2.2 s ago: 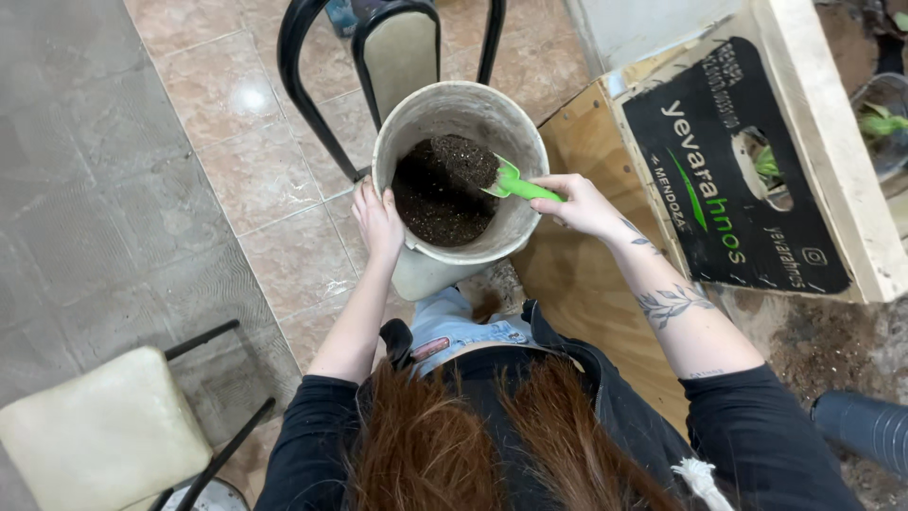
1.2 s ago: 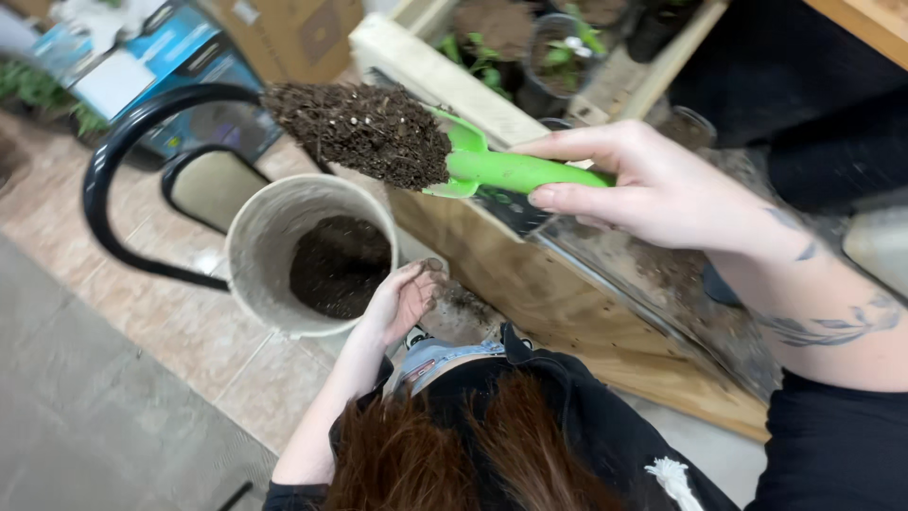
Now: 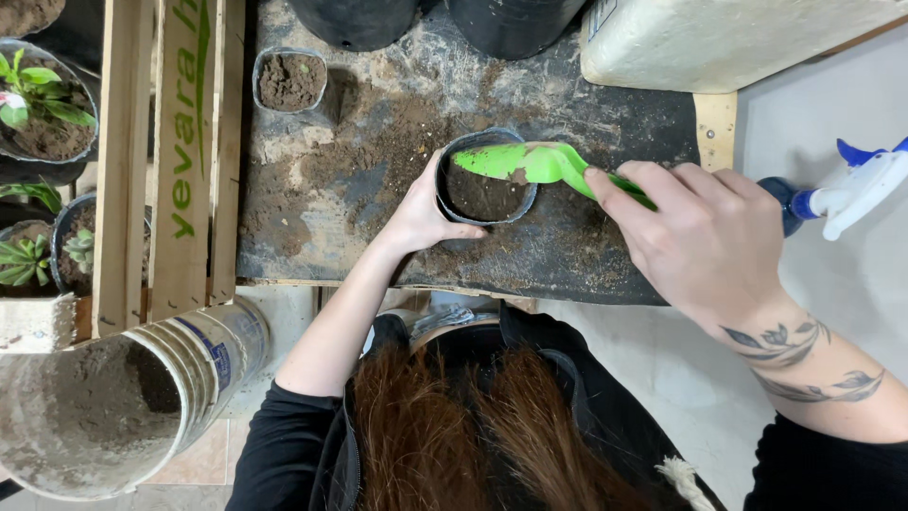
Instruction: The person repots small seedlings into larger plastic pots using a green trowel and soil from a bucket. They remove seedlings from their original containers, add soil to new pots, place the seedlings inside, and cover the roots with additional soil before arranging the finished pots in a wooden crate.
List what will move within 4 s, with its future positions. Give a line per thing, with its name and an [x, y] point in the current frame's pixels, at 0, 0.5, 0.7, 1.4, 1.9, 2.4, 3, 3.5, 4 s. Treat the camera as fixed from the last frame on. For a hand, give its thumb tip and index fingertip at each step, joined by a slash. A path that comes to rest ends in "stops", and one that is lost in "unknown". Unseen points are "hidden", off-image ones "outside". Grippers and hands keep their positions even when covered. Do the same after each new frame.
green trowel: [556, 165] [628, 166] [615, 180] [545, 194] [573, 132] outside [180, 379] [196, 382] [192, 380]
white bucket of soil: [113, 400] [113, 400] [113, 400] [113, 400] [113, 400] [113, 400] [94, 394] [98, 393] [105, 387]
round dark gray plastic pot: [487, 179] [487, 174] [480, 175] [464, 169] [455, 176] hidden hidden hidden hidden
left hand: [486, 235]/[464, 146] [482, 221]/[466, 143] [500, 218]/[433, 158] [477, 211]/[428, 145] [358, 295]/[330, 265] [102, 479]/[67, 492] [70, 475]/[66, 474] [82, 474]/[79, 472] [98, 463]/[89, 462]
right hand: [622, 181]/[594, 178] [699, 204]/[676, 163] [679, 215]/[653, 181] [610, 213]/[588, 184] [581, 168]/[558, 145] [65, 439]/[18, 410] [181, 370]/[186, 358] [194, 382]/[205, 365] [197, 384]/[208, 376]

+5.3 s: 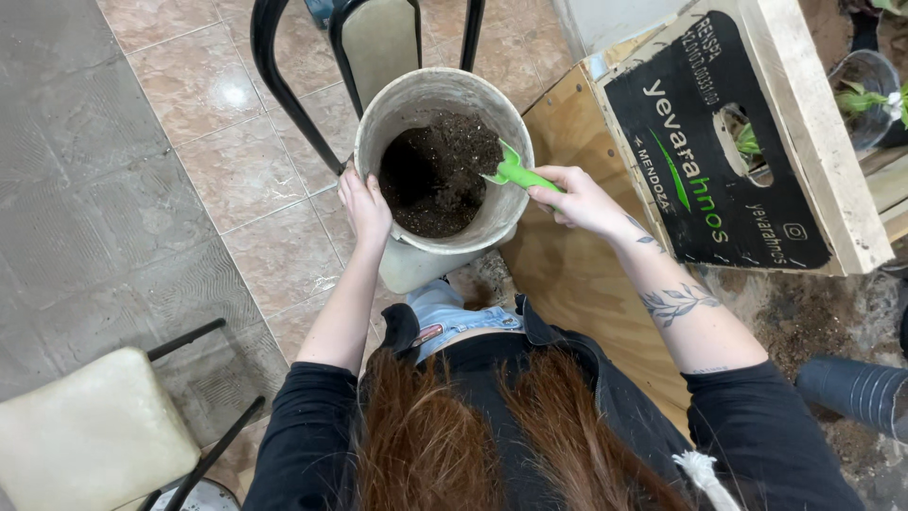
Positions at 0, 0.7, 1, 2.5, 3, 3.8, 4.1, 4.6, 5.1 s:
green trowel: [504, 168] [511, 140] [540, 122] outside outside outside outside outside outside
white bucket of soil: [443, 162] [443, 161] [441, 164] outside stops
round dark gray plastic pot: hidden hidden hidden [894, 407] [900, 409] [881, 408] [876, 402] [875, 388] [873, 394]
left hand: [371, 176]/[353, 160] [373, 176]/[350, 158] [386, 175]/[338, 156] [818, 417]/[860, 350] [822, 416]/[881, 367] [798, 414]/[863, 365] [804, 411]/[851, 350] [785, 394]/[837, 331] [802, 404]/[855, 358]
right hand: [532, 189]/[517, 181] [547, 175]/[532, 144] [591, 160]/[563, 120] outside outside outside outside outside outside

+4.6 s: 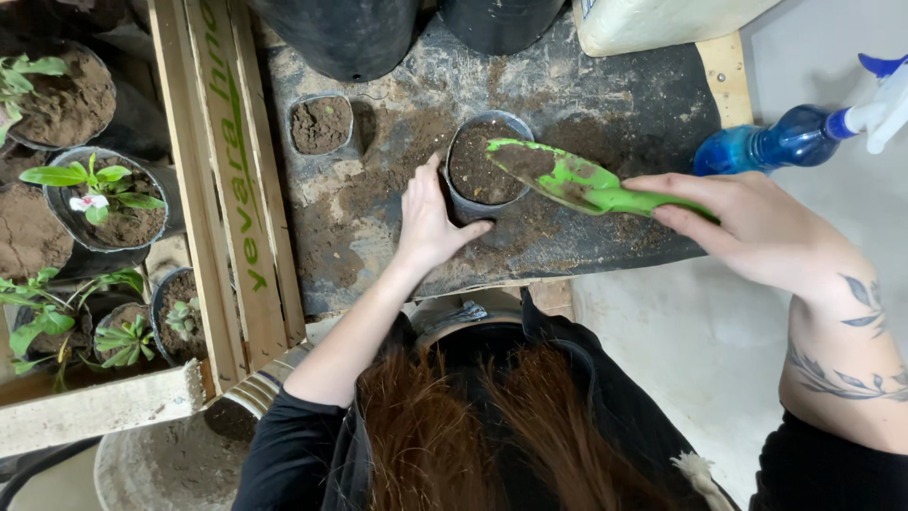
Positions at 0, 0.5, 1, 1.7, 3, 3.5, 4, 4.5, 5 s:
green trowel: [589, 187] [580, 182] [564, 192] [563, 202] [616, 106] stops
round dark gray plastic pot: [490, 163] [491, 174] [492, 174] [493, 177] [487, 147] [126, 95] outside [100, 77] [136, 69]
left hand: [491, 226]/[437, 152] [496, 228]/[475, 138] [505, 226]/[460, 149] [507, 229]/[461, 151] [518, 231]/[428, 121] [235, 231]/[25, 91] [118, 181]/outside [172, 166]/[39, 42] [172, 140]/[97, 66]
right hand: [659, 209]/[622, 187] [642, 209]/[614, 178] [619, 223]/[596, 191] [629, 234]/[600, 202] [483, 219]/[482, 159] [188, 214]/[85, 85] [74, 176]/outside [141, 135]/[120, 64] [207, 108]/[153, 22]

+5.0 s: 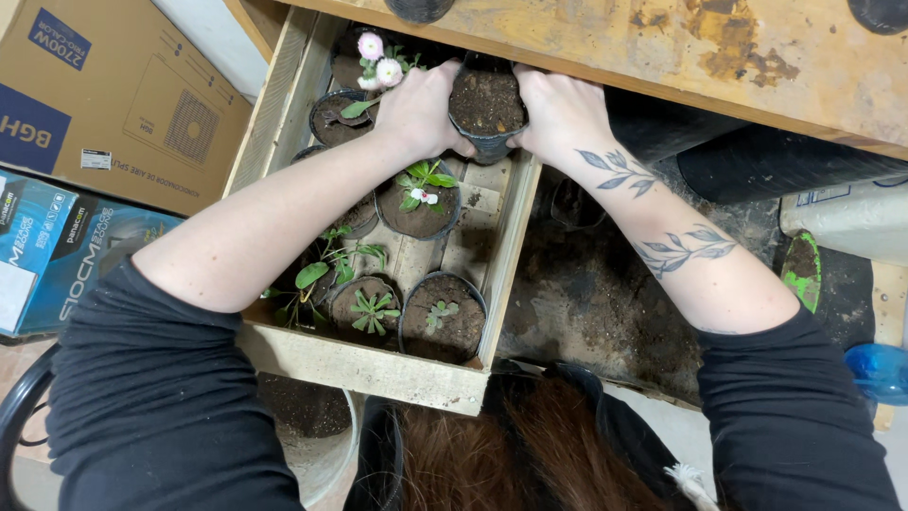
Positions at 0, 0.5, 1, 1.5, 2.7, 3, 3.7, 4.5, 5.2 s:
round dark gray plastic pot: [488, 104] [486, 128] [489, 114] [490, 113] [507, 113] stops
small gray nursery pot heaped with soil: hidden hidden hidden hidden hidden outside outside [794, 301] [782, 318]
gray-green succulent seedling: hidden hidden hidden hidden hidden hidden outside [777, 290] [760, 315]
left hand: [474, 162]/[455, 88] [463, 158]/[459, 96] [460, 107]/[443, 100] [451, 108]/[437, 94] [511, 300]/[503, 271] [698, 209]/[688, 151] outside [751, 325]/[773, 256] [729, 340]/[756, 285]
right hand: [511, 150]/[518, 77] [521, 164]/[532, 105] [504, 144]/[516, 99] [488, 109]/[500, 85] [698, 325]/[687, 318] [716, 332]/[702, 324] [664, 324]/[664, 325] [735, 324]/[771, 282] [812, 354]/[832, 337]

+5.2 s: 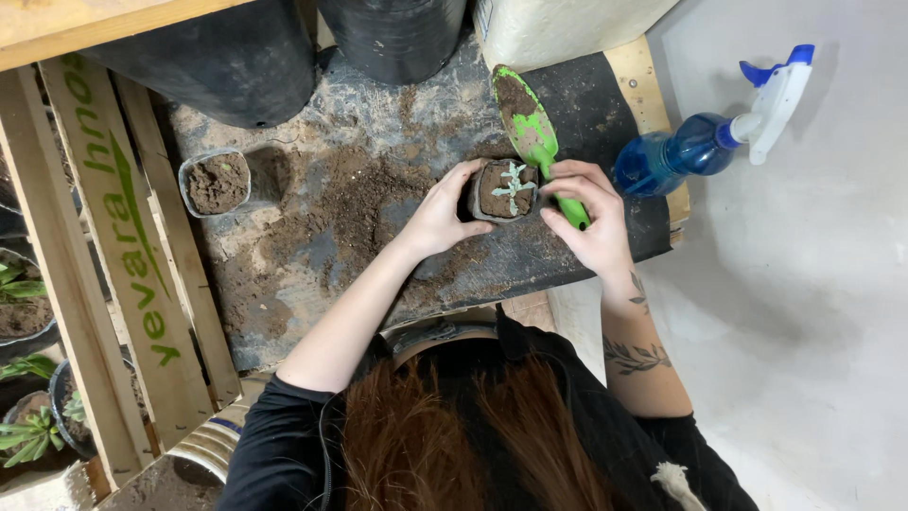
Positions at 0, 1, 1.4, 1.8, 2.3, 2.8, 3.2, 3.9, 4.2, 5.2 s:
small gray nursery pot heaped with soil: [502, 192] [496, 193] [497, 193] [495, 196] [496, 192] [506, 192] [530, 192] stops
gray-green succulent seedling: [512, 187] [520, 179] [520, 187] [527, 182] [536, 158] [613, 205] [593, 207] stops
small square gray nursery pot of soil: [218, 183] [218, 183] [218, 183] [218, 183] [218, 183] [218, 183] [218, 183] [218, 183] [234, 183] [419, 225]
left hand: [491, 230]/[486, 162] [488, 225]/[497, 164] [490, 225]/[498, 163] [490, 226]/[498, 164] [490, 230]/[494, 166] [497, 225]/[489, 166] [519, 223]/[508, 166] [362, 203]/[337, 179] [286, 190]/[174, 195] [451, 254]/[390, 202]
right hand: [540, 213]/[543, 189] [522, 196]/[512, 184] [524, 207]/[508, 176] [527, 207]/[511, 184] [513, 186]/[516, 172] [611, 224]/[611, 208] [611, 218]/[604, 204] [621, 205]/[624, 192] [483, 252]/[480, 241] [479, 261]/[473, 257]

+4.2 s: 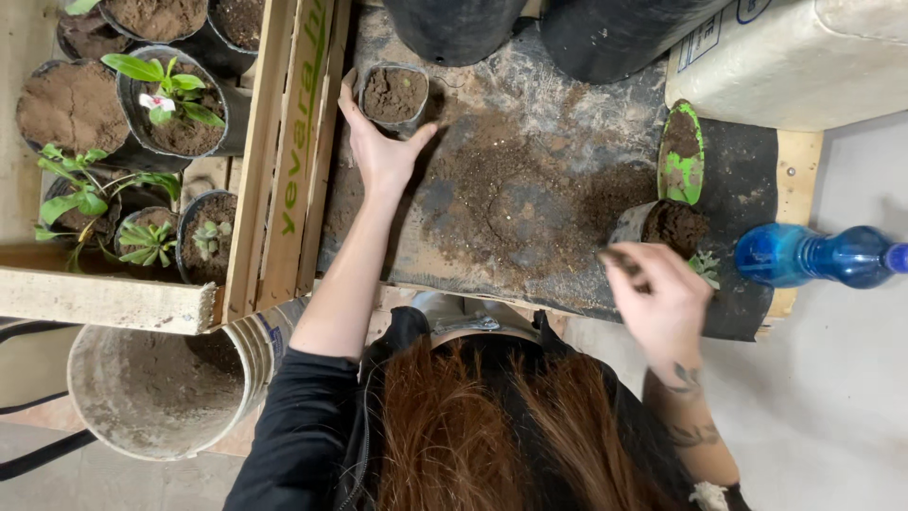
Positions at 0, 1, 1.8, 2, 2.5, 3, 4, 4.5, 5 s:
small square gray nursery pot of soil: [394, 97] [548, 208] [539, 213] stops
left hand: [434, 123]/[339, 84] [563, 247]/[529, 176] [519, 250]/[527, 182] [505, 247]/[527, 194] [497, 218]/[515, 202] [514, 239]/[532, 218] [514, 239]/[547, 210] unknown
right hand: [608, 257]/[611, 246] [578, 266]/[575, 260] [531, 244]/[551, 197] [532, 243]/[552, 195] stops

